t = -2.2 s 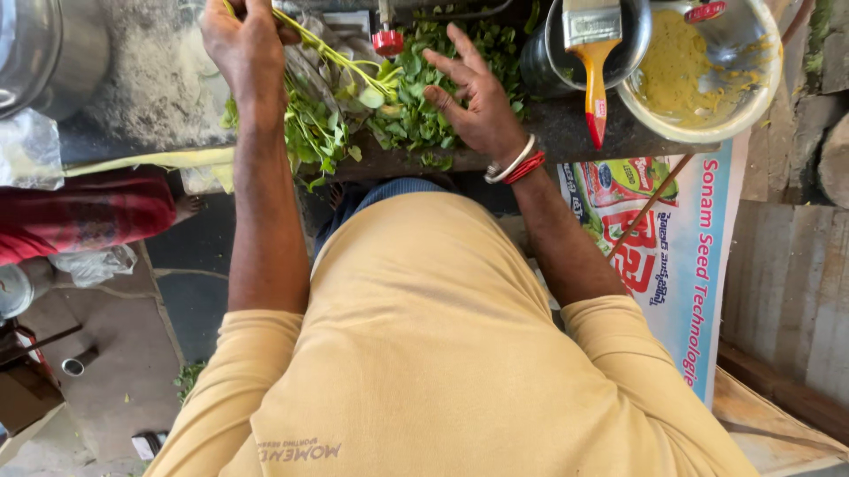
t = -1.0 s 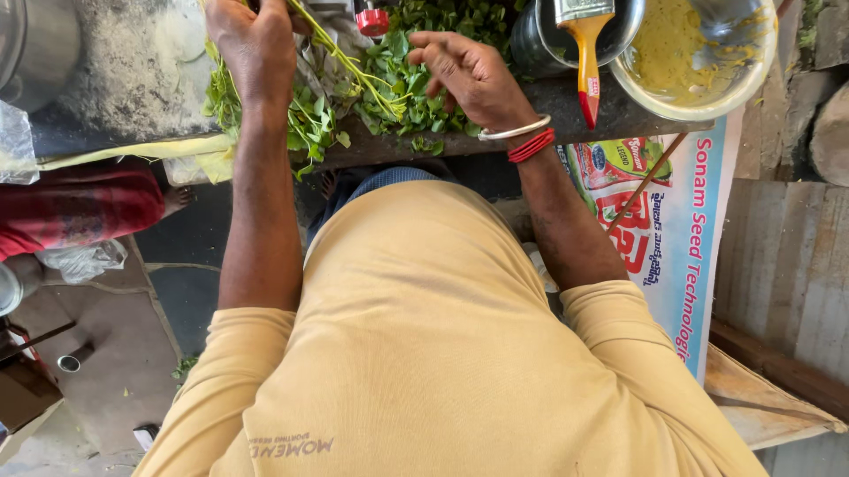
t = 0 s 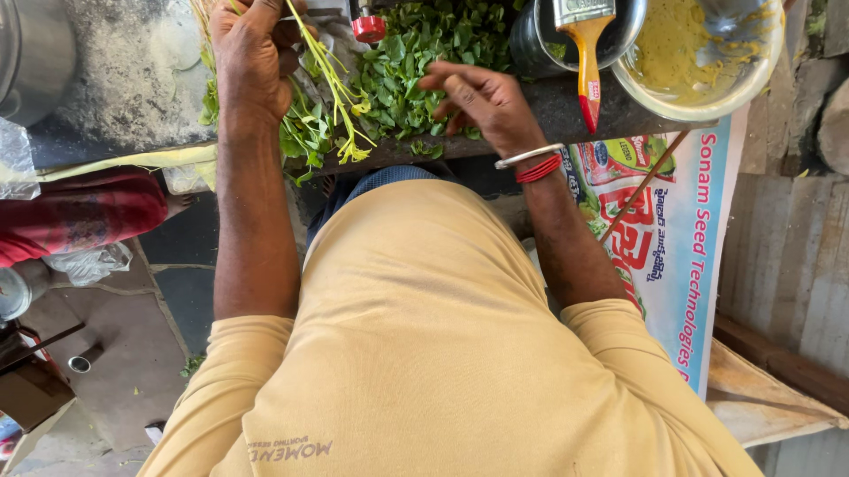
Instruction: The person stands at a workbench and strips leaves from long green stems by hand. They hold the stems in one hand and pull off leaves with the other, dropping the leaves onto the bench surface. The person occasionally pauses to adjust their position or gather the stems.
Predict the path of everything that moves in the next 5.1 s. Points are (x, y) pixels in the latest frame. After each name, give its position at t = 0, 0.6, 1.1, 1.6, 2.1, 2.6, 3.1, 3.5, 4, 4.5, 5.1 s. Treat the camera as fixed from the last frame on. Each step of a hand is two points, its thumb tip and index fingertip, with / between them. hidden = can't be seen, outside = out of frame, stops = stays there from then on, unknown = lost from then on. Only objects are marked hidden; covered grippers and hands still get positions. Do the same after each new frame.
bunch of green stems with roots: (313, 48) (338, 53) (297, 41) (324, 48) (308, 55) (159, 145) (179, 84) (182, 83) (95, 93) (195, 70) (206, 70)
left hand: outside/(281, 3) outside/(305, 10) outside/(221, 25) outside/(264, 21) outside/(235, 29) (121, 82)/(143, 97) (216, 80)/(212, 83) (215, 86)/(215, 93) (137, 53)/(144, 59) (220, 27)/(226, 31) (197, 5)/(202, 22)
right hand: (448, 90)/(433, 72) (402, 99)/(395, 112) (426, 79)/(419, 58) (392, 107)/(377, 118) (414, 96)/(402, 100) (369, 96)/(362, 85) (244, 111)/(240, 100) (275, 96)/(268, 80) (261, 132)/(249, 134) (336, 155)/(332, 149) (418, 135)/(411, 128)

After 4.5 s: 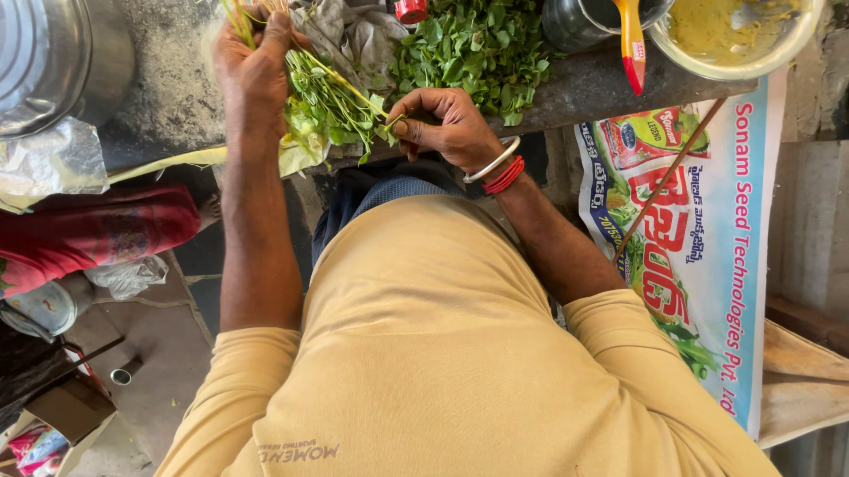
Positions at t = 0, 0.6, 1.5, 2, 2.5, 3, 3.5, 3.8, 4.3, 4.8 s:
bunch of green stems with roots: (265, 46) (274, 47) (380, 111) (452, 302) outside hidden hidden hidden hidden hidden
left hand: (281, 11)/(285, 15) outside/(261, 10) (401, 113)/(404, 112) (443, 350)/(461, 328) (334, 269)/(329, 237) (339, 280)/(334, 271) (305, 107)/(294, 76) (298, 103)/(282, 69) (314, 75)/(300, 68) (314, 76)/(308, 61)
right hand: (394, 126)/(389, 121) (473, 101)/(466, 95) (392, 181)/(402, 164) (413, 343)/(424, 339) outside (400, 355)/(397, 350) (347, 145)/(364, 138) (356, 110)/(362, 104) (340, 105)/(349, 88) (346, 87)/(348, 77)

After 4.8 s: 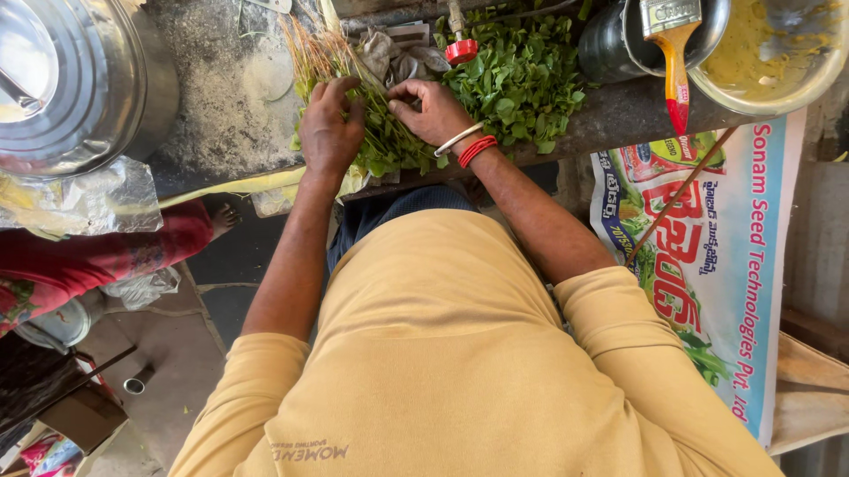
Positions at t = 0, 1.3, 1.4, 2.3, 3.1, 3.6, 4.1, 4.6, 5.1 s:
leafy green stems with roots: hidden (455, 96) (455, 93) (414, 51) (407, 43) (442, 61) (404, 69) (368, 77) (432, 82)
left hand: (358, 100)/(353, 85) (395, 97)/(388, 63) (423, 91)/(429, 48) outside outside outside unknown
right hand: (388, 110)/(389, 100) (465, 102)/(452, 94) (466, 99)/(451, 92) (521, 111)/(516, 106) (503, 104)/(513, 106) (475, 104)/(479, 114) (479, 132)/(475, 122) (477, 163)/(475, 165) (493, 132)/(476, 105)

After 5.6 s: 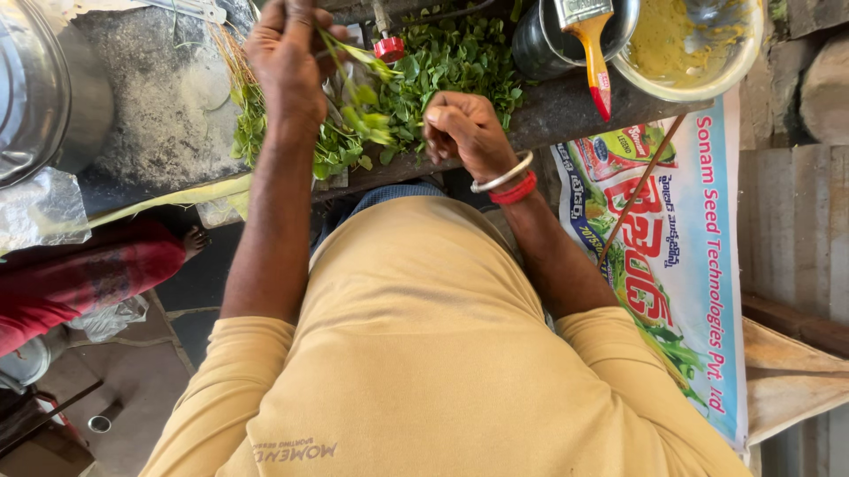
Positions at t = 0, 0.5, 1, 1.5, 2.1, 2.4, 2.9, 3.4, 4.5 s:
leafy green stems with roots: (340, 58) (362, 64) (334, 63) (361, 68) (308, 57) (335, 62) (321, 47) (331, 44) (337, 39)
left hand: outside/(320, 1) (340, 9)/(352, 10) (290, 2)/(307, 7) (333, 11)/(344, 1) outside/(253, 3) outside outside outside outside
right hand: (430, 111)/(426, 127) (397, 98)/(396, 78) (431, 77)/(426, 62) (390, 126)/(388, 92) (427, 88)/(423, 81) (406, 85)/(408, 55) (408, 93)/(404, 91) (374, 97)/(369, 70) (384, 87)/(370, 95)

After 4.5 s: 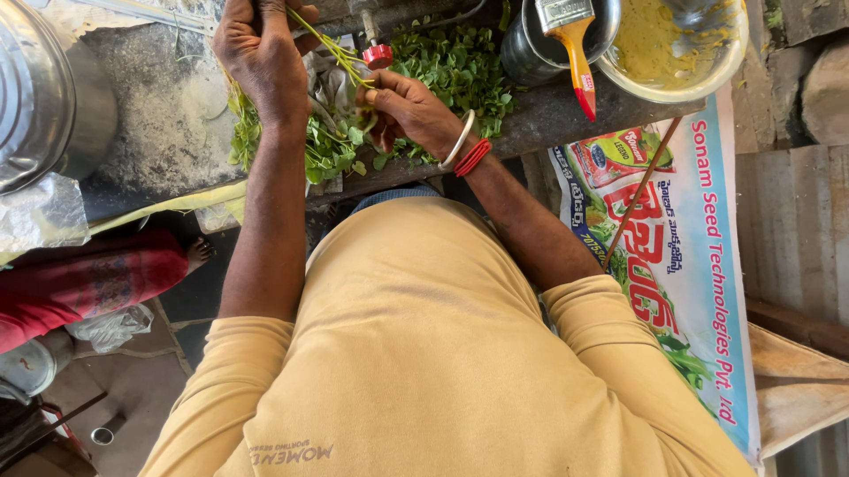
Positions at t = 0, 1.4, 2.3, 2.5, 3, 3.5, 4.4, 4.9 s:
leafy green stems with roots: (326, 45) (382, 92) (491, 324) (470, 419) hidden hidden hidden hidden
left hand: outside (364, 93)/(366, 82) (357, 239)/(362, 238) (345, 288)/(352, 284) (301, 300)/(290, 289) (324, 305)/(316, 300) (295, 143)/(285, 132) (291, 127)/(286, 111)
right hand: (372, 90)/(360, 99) (386, 122)/(377, 122) (502, 333)/(505, 319) (469, 423)/(466, 409) outside (380, 387)/(382, 378) (326, 150)/(337, 134) (310, 138)/(319, 118)

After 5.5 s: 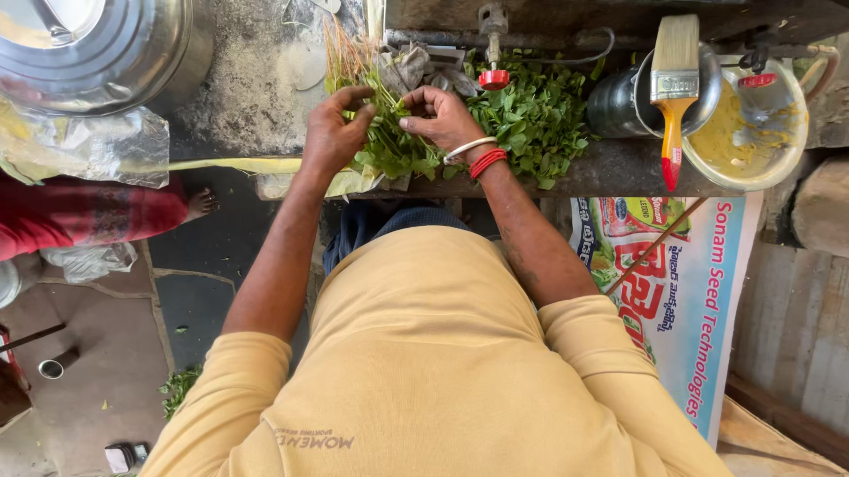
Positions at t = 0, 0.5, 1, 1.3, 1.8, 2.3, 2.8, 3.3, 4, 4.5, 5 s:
leafy green sprig with roots: hidden (403, 92) (409, 93) (419, 90) (430, 97) (474, 93) (455, 88) (483, 91) (466, 65) (491, 67) (440, 37)
left hand: (372, 110)/(367, 93) (349, 107)/(345, 100) (372, 104)/(367, 93) (376, 101)/(376, 86) (417, 67)/(422, 72) (467, 64)/(468, 76) (443, 26)/(445, 35) (476, 39)/(477, 55) (425, 0)/(428, 14) (472, 9)/(472, 17) outside
right hand: (398, 119)/(400, 104) (411, 104)/(409, 104) (418, 103)/(419, 101) (429, 93)/(423, 96) (456, 92)/(434, 91) (496, 104)/(492, 99) (551, 96)/(552, 84) (508, 152)/(516, 108) (537, 106)/(544, 105) (500, 118)/(499, 108) (516, 144)/(510, 159)

